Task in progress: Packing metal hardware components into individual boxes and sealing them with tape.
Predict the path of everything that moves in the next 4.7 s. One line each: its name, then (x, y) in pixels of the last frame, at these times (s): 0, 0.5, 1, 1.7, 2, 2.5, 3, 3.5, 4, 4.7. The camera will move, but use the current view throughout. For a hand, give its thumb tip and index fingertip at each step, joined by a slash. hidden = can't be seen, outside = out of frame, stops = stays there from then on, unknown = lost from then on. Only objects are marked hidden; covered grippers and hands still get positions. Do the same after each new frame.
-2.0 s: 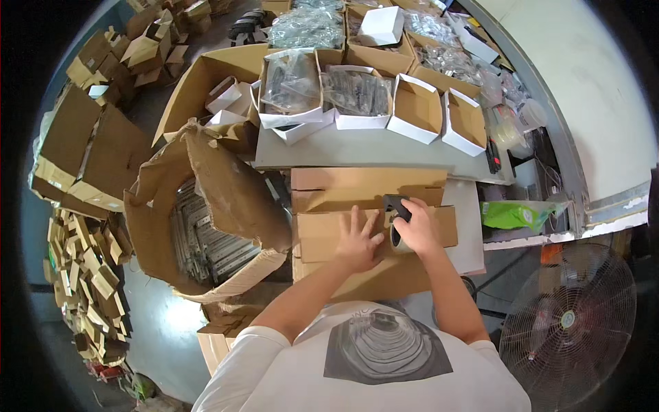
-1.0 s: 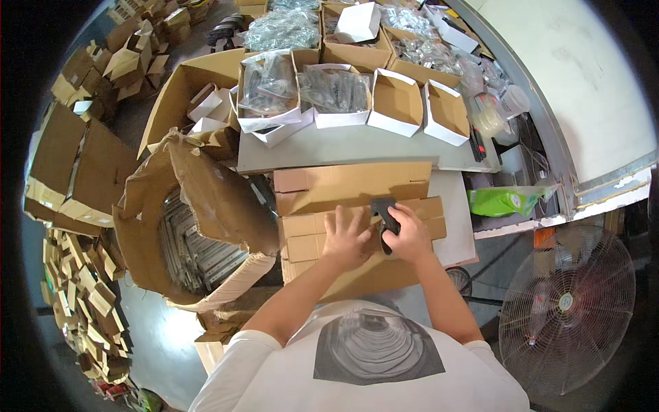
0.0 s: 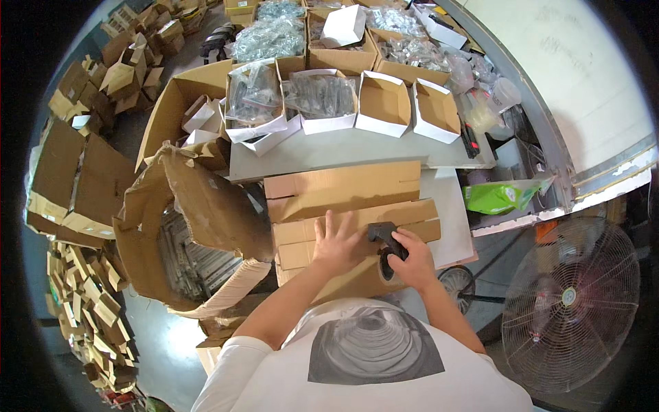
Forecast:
black tape dispenser: (386, 245) (395, 255) (390, 255) (383, 250) (383, 245) (382, 250) (381, 247) (382, 254) (392, 283) (386, 285)
left hand: (363, 257)/(363, 227) (368, 210)/(363, 208) (373, 215)/(368, 213) (358, 211)/(355, 205) (359, 265)/(359, 236) (364, 264)/(358, 225) (366, 265)/(359, 229) (365, 262)/(359, 228) (367, 258)/(360, 226) (363, 259)/(364, 226)
right hand: (391, 259)/(395, 235) (398, 275)/(407, 253) (390, 283)/(397, 262) (379, 277)/(384, 254) (382, 273)/(387, 249) (380, 277)/(386, 253) (380, 272)/(386, 248) (382, 278)/(388, 254) (390, 313)/(398, 286) (388, 309)/(391, 284)

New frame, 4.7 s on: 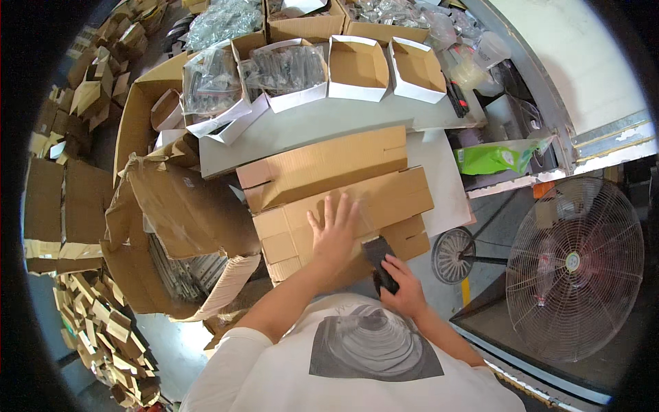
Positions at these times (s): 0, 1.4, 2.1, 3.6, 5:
black tape dispenser: (380, 264) (389, 205) (389, 205) (338, 208) (419, 209)
brown cardboard box: (344, 218) (340, 207) (343, 206) (355, 196) (369, 227)
left hand: (353, 237)/(350, 202) (305, 212)/(280, 225) (292, 212)/(284, 212) (283, 212)/(285, 217) (331, 229)/(325, 235)
right hand: (384, 289)/(386, 263) (283, 215)/(279, 214) (260, 191)/(273, 188) (368, 205)/(332, 192) (425, 211)/(425, 199)

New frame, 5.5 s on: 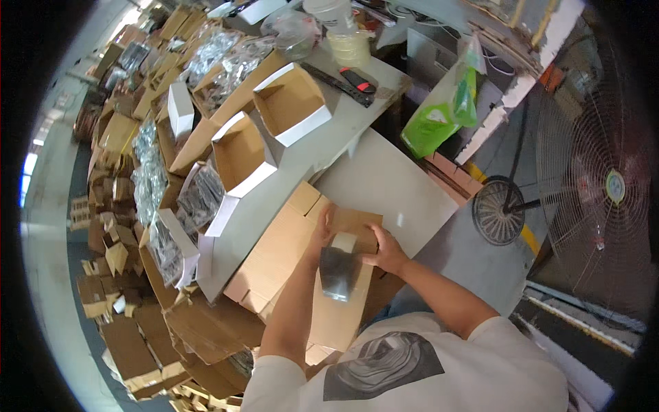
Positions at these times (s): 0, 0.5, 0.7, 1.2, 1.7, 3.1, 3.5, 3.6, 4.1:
black tape dispenser: (338, 272) (338, 272) (338, 272) (338, 307) (378, 230) (383, 190) stops
brown cardboard box: (338, 286) (330, 294) (330, 299) (332, 322) (341, 312) (341, 325) outside outside outside
left hand: (337, 234)/(330, 212) (337, 241)/(331, 225) (343, 243)/(334, 225) (355, 271)/(358, 262) (351, 254)/(353, 248) (367, 327)/(329, 301) (331, 409)/outside outside (264, 362)/(254, 359)
right hand: (354, 262)/(358, 230) (357, 265)/(364, 245) (366, 269)/(376, 247) (342, 304)/(339, 287) (384, 225)/(387, 205) (352, 225)/(353, 234) (353, 225)/(358, 221) (357, 219)/(361, 213) (351, 237)/(358, 229)

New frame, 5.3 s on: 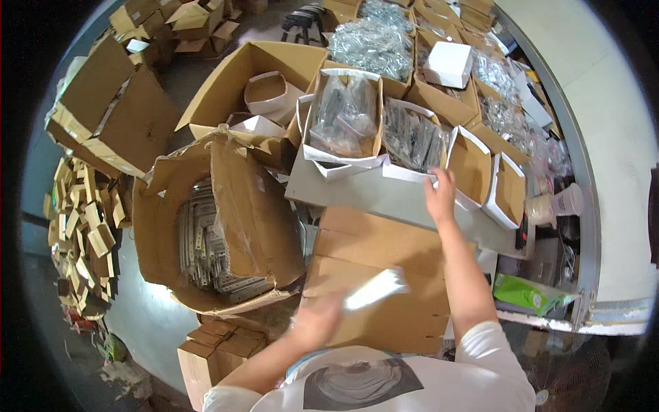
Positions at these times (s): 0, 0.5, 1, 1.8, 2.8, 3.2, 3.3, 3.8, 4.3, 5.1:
metal slide rails: (369, 293) (403, 276) (417, 281) (417, 281) hidden hidden hidden hidden hidden hidden
clear bag of dark metal parts: (414, 138) (414, 130) (370, 279) (375, 284) (374, 276) (378, 280) (379, 281) (394, 292) (387, 301) hidden
white cardboard tray: (414, 144) (414, 144) (414, 144) (416, 154) (431, 205) (416, 139) stops
clear bag of small hardware: hidden hidden (410, 142) (419, 157) (424, 297) (424, 297) (424, 297) (419, 291) hidden hidden
left hand: (331, 314)/(337, 295) (385, 290)/(391, 270) (348, 298)/(330, 274) (354, 345)/(367, 333) (364, 329)/(374, 286) (369, 331)/(375, 285) (370, 329)/(380, 278) (371, 320)/(389, 266) (370, 321)/(376, 277) (370, 319)/(394, 291)
right hand: (423, 181)/(430, 171) (419, 146)/(419, 148) (398, 290)/(400, 286) (428, 188)/(416, 192) (446, 258)/(462, 238) (420, 241)/(430, 221) (426, 254)/(432, 234) (437, 306)/(442, 304) (401, 322)/(411, 290) (404, 299)/(415, 282)

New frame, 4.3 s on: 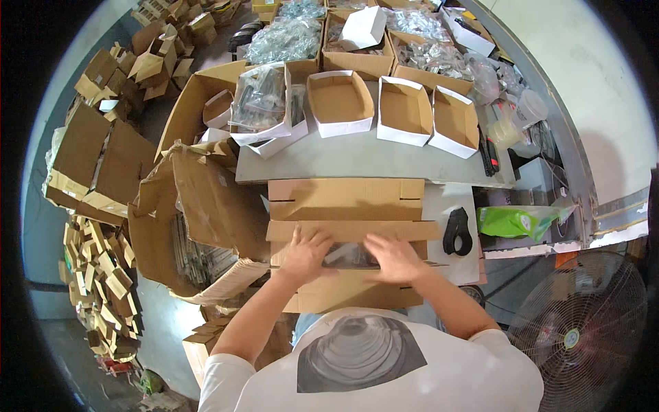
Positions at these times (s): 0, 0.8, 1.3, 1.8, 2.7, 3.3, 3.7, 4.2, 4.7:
black tape dispenser: (457, 232) (457, 232) (465, 219) (359, 239) (410, 241) (393, 269) (393, 269) (393, 269) (394, 252)
brown cardboard box: (352, 247) (356, 249) (355, 249) (352, 245) (352, 248) (337, 249) stops
left hand: (336, 278)/(330, 233) (341, 278)/(356, 245) (345, 277)/(357, 249) (347, 273)/(351, 243) (377, 268)/(380, 240) (319, 247)/(292, 249) (314, 242)/(299, 249) (309, 234)/(303, 233) (313, 239)/(312, 241)
right hand: (366, 273)/(369, 239) (370, 252)/(377, 233) (455, 232)/(469, 220) (365, 252)/(374, 232) (393, 273)/(400, 250) (304, 238)/(295, 232) (300, 227)/(301, 222) (294, 211)/(306, 212) (392, 253)/(398, 236)

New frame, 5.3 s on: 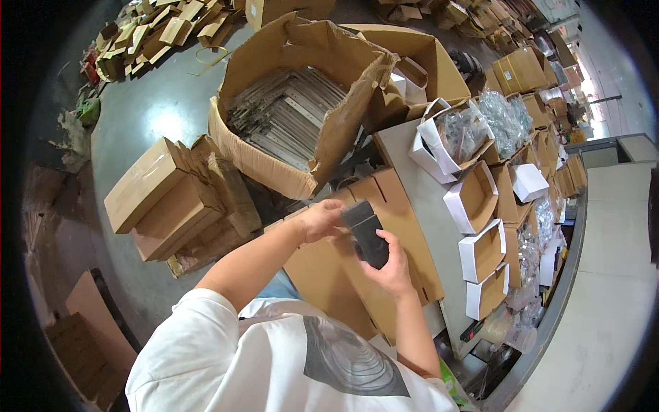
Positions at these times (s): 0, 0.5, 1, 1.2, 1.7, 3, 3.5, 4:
black tape dispenser: (366, 234) (376, 256) (379, 266) (377, 264) (385, 284) (364, 296) (364, 296) (385, 331)
brown cardboard box: (376, 280) (377, 282) (377, 280) (374, 283) (375, 284) (374, 306) (381, 316) (354, 304)
left hand: (347, 205)/(355, 212) (351, 219)/(346, 221) (344, 214)/(339, 213) (345, 227)/(343, 221) (354, 236)/(346, 233) (381, 301)/(386, 295) (379, 309)/(382, 300) (375, 301)/(360, 298)
right hand: (365, 261)/(382, 232) (377, 283)/(390, 251) (384, 292)/(392, 260) (382, 288)/(389, 257) (393, 311)/(395, 279) (361, 311)/(370, 319) (370, 326)/(374, 326) (396, 345)/(399, 341)

